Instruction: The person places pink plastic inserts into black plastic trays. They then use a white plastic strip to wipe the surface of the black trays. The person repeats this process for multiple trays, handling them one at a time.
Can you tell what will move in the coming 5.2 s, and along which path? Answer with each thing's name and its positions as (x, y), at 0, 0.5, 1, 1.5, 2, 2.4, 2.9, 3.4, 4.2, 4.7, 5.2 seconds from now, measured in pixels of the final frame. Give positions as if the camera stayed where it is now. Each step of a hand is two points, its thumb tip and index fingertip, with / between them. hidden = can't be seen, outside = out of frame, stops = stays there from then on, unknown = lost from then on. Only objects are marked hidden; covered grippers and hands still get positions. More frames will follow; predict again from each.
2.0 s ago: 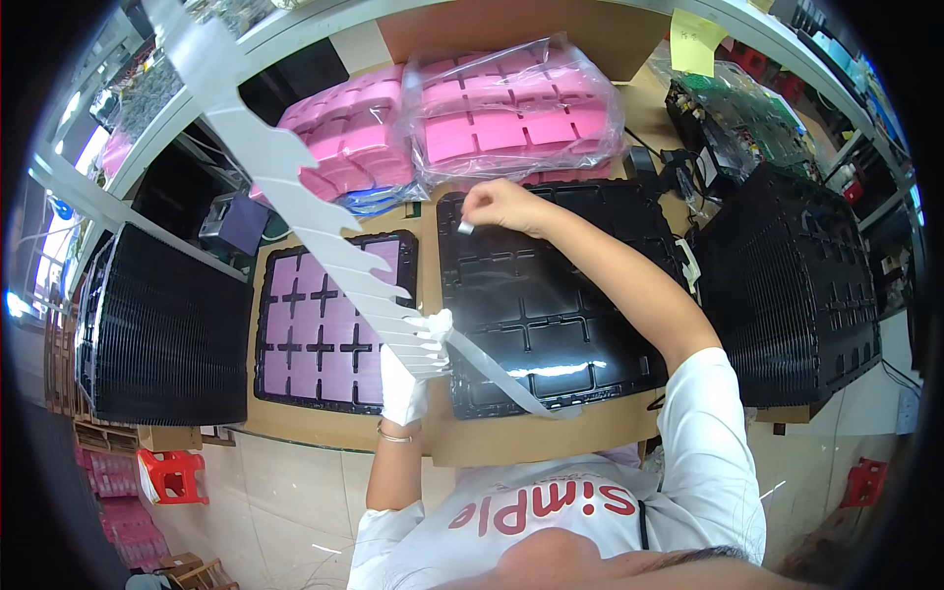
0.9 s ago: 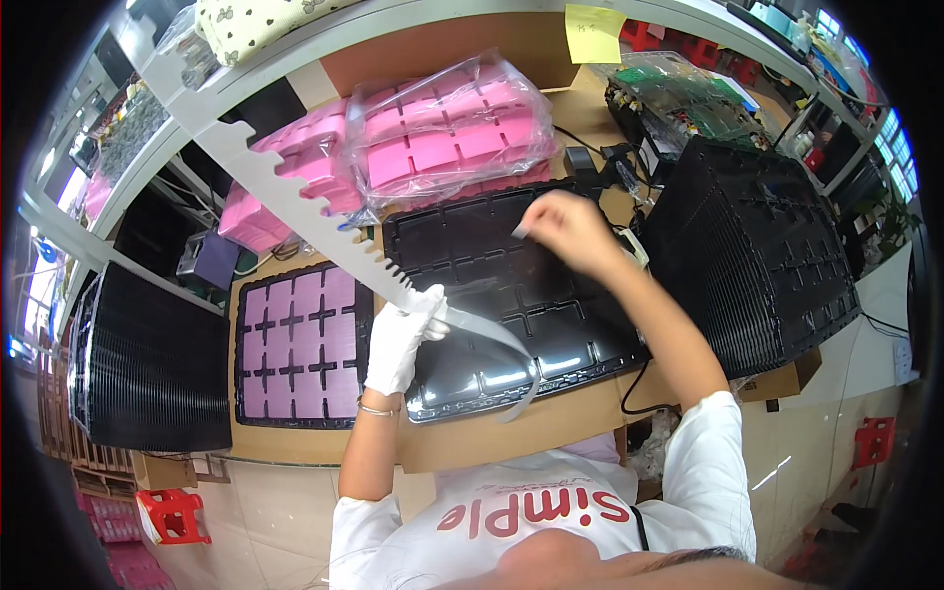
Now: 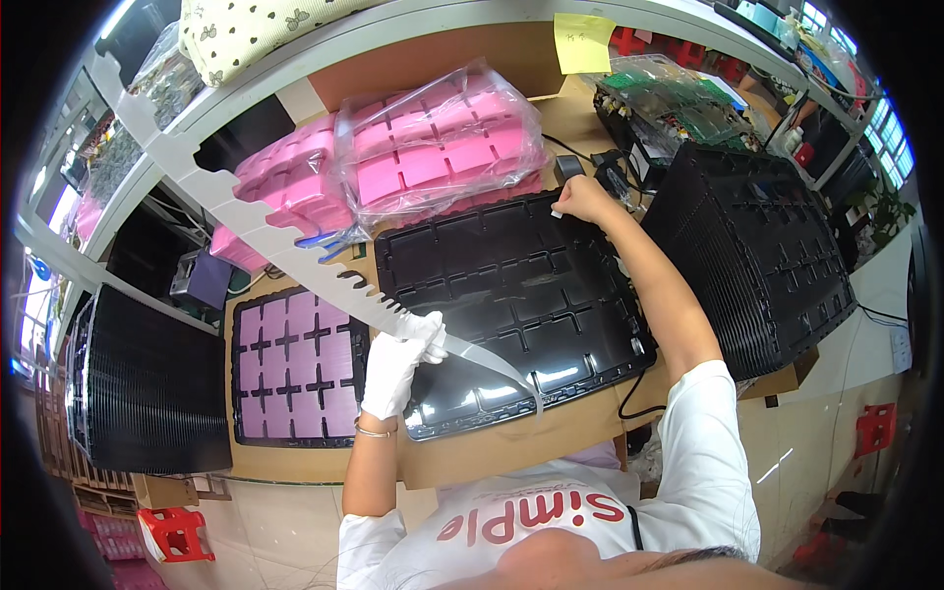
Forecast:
long white notched strip: (336, 288) (334, 281) (380, 299) (364, 325) (335, 356) (343, 355) (351, 351) (362, 344) (377, 343) (451, 313) (463, 338)
left hand: (435, 318)/(437, 332) (437, 319)/(433, 330) (433, 358)/(430, 360) (412, 393)/(414, 399) (381, 424)/(374, 440) (382, 421)/(376, 435) (387, 411)/(377, 426) (395, 412)/(394, 404) (405, 410)/(400, 388) (522, 370)/(516, 365) (558, 392)/(550, 390)
right hand: (556, 209)/(566, 205) (559, 208)/(564, 208) (453, 361)/(451, 360) (447, 425)/(446, 422) (442, 391)/(447, 379) (443, 390)/(446, 379) (446, 401)/(453, 394) (444, 396)/(443, 385) (460, 377)/(459, 376) (538, 393)/(543, 388) (575, 424)/(576, 417)

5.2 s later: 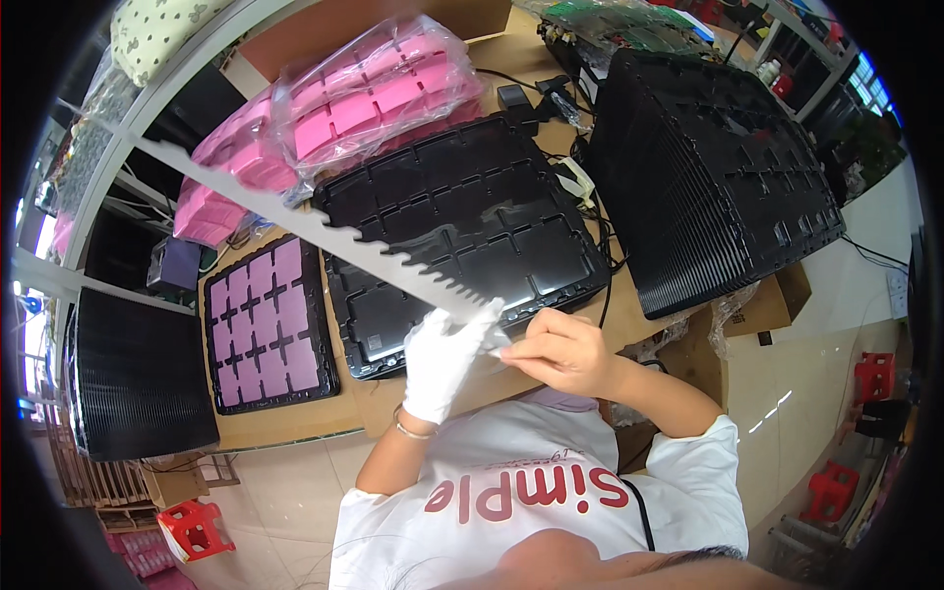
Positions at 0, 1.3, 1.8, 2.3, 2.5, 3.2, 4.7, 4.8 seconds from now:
long white notched strip: (386, 268) (331, 298) (330, 297) (323, 298) (320, 298) (176, 453) (159, 253) (159, 253)
left hand: (497, 318)/(489, 318) (450, 345)/(433, 348) (448, 348)/(440, 340) (448, 346)/(431, 345) (447, 344)/(430, 344) (391, 471)/(387, 476) (391, 154)/(391, 130) (399, 141)/(394, 109)
right hand: (516, 352)/(514, 343) (566, 259)/(574, 254) (564, 253)/(572, 248) (564, 254)/(571, 249) (567, 266)/(571, 258) (687, 385)/(689, 376) (394, 89)/(393, 81) (382, 72)/(378, 63)

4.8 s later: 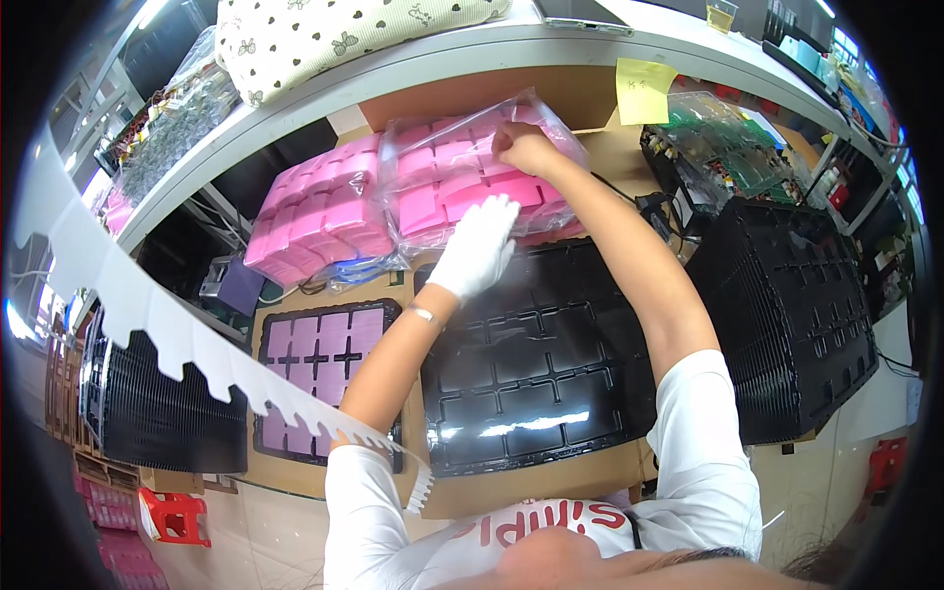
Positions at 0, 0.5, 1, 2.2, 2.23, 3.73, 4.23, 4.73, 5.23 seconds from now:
black plastic tray: (541, 351) (541, 351) (541, 351) (541, 351) (541, 351) (543, 348) (314, 335) (330, 372) (317, 387)
pink slotted insert sheet: (472, 180) (486, 219) (525, 281) (541, 344) (542, 341) (543, 343) (309, 343) (327, 372) (316, 385)
left hand: (510, 241)/(512, 207) (404, 259)/(443, 244) (438, 312)/(442, 321) (423, 326)/(415, 322) (442, 322)/(434, 310) (437, 422)/(418, 397) (228, 413)/(222, 402) (304, 403)/(282, 387) (402, 457)/(398, 429)
right hand: (499, 159)/(496, 147) (568, 182)/(577, 159) (616, 276)/(613, 273) (635, 291)/(635, 278) (620, 285)/(617, 270) (673, 385)/(672, 342) (738, 371)/(725, 329) (712, 379)/(692, 337) (662, 396)/(639, 359)

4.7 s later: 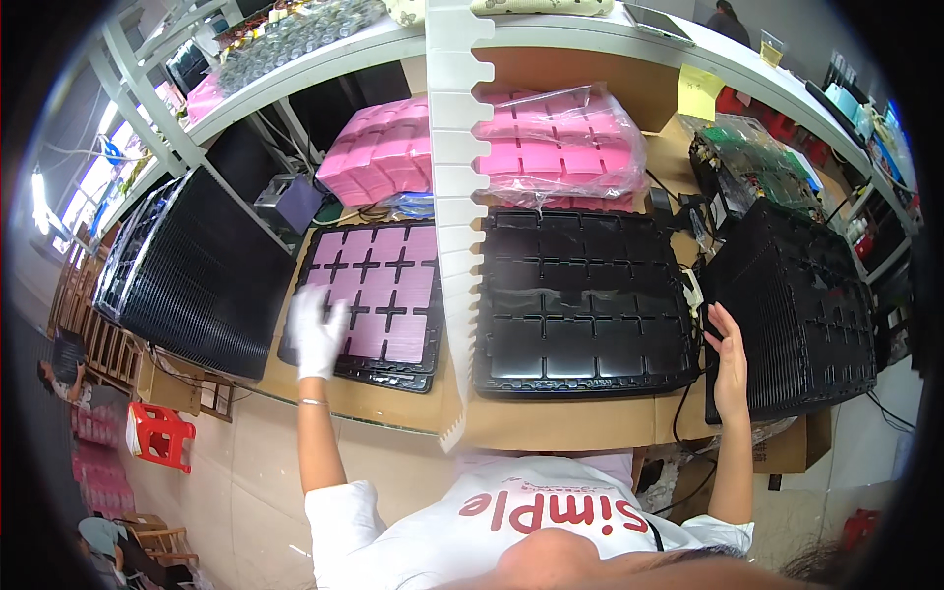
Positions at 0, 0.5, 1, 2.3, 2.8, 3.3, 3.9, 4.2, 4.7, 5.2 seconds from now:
long white notched strip: (457, 243) (457, 243) (513, 287) (458, 231) (408, 226) (456, 221) (455, 225) (458, 222) (447, 216) (443, 219)
left hand: (343, 314)/(325, 295) (429, 382)/(431, 354) (485, 389)/(492, 379) (504, 310)/(500, 307) (480, 303)/(477, 302) (484, 305)/(479, 304) (484, 308)/(481, 299) (485, 306)/(479, 299) (497, 290)/(494, 289) (505, 292)/(502, 293)
right hand: (731, 336)/(715, 304) (690, 334)/(672, 304) (568, 406)/(558, 352) (541, 333)/(542, 326) (517, 229)/(517, 226) (513, 231)/(514, 227) (511, 227)/(516, 222) (513, 234)/(514, 232) (522, 305)/(521, 301) (630, 235)/(634, 230)

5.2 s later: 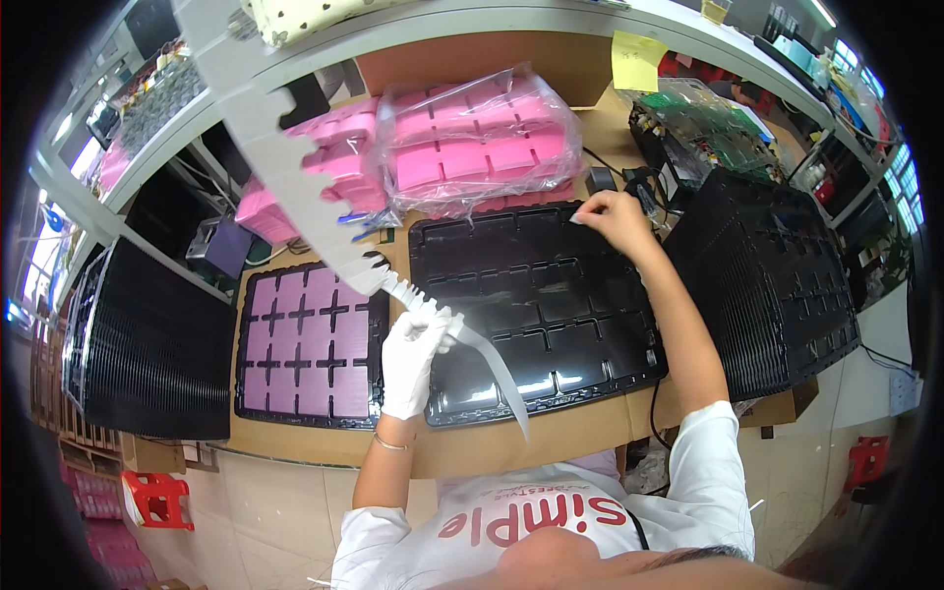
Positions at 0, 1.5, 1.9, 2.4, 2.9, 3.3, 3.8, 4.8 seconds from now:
long white notched strip: (354, 265) (354, 266) (404, 276) (320, 330) (368, 314) (377, 311) (424, 307) (415, 271)
left hand: (445, 318)/(443, 318) (446, 333)/(442, 331) (445, 363)/(443, 364) (366, 398)/(367, 398) (385, 401)/(387, 404) (398, 400)/(396, 396) (472, 393)/(471, 384) (503, 369)/(500, 373)
right hand: (577, 227)/(580, 221) (590, 233)/(586, 234) (465, 380)/(465, 372) (463, 382)/(463, 377) (464, 381)/(469, 371) (465, 381)/(467, 372) (499, 388)/(494, 387) (632, 356)/(637, 353)

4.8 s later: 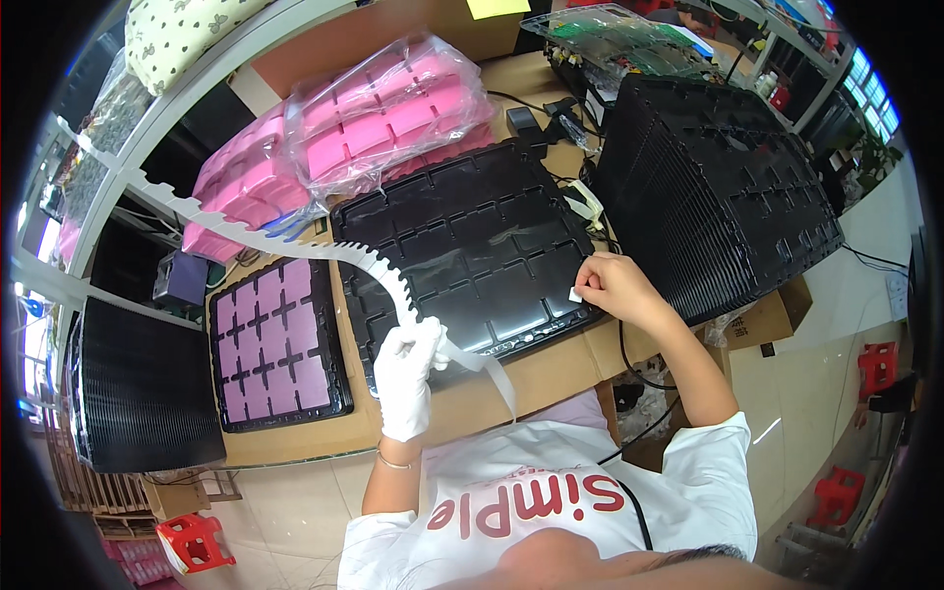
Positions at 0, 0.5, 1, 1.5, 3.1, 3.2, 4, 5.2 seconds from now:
long white notched strip: (339, 254) (346, 253) (343, 243) (275, 259) stops
pink slotted insert sheet: (388, 117) (388, 117) (388, 117) (388, 117) (369, 128) (370, 131) (458, 245) (464, 257)
left hand: (432, 329)/(432, 334) (431, 332)/(430, 331) (420, 349)/(417, 350) (404, 464)/(388, 435) (289, 170)/(331, 158) (292, 170)/(329, 159) (390, 319)/(353, 296) (344, 187)/(340, 196)
right hand: (580, 291)/(585, 286) (576, 289)/(586, 283) (616, 310)/(624, 308) (718, 406)/(726, 393) (379, 82)/(391, 63) (405, 76)/(420, 61) (555, 258)/(565, 220) (571, 242)/(582, 233)

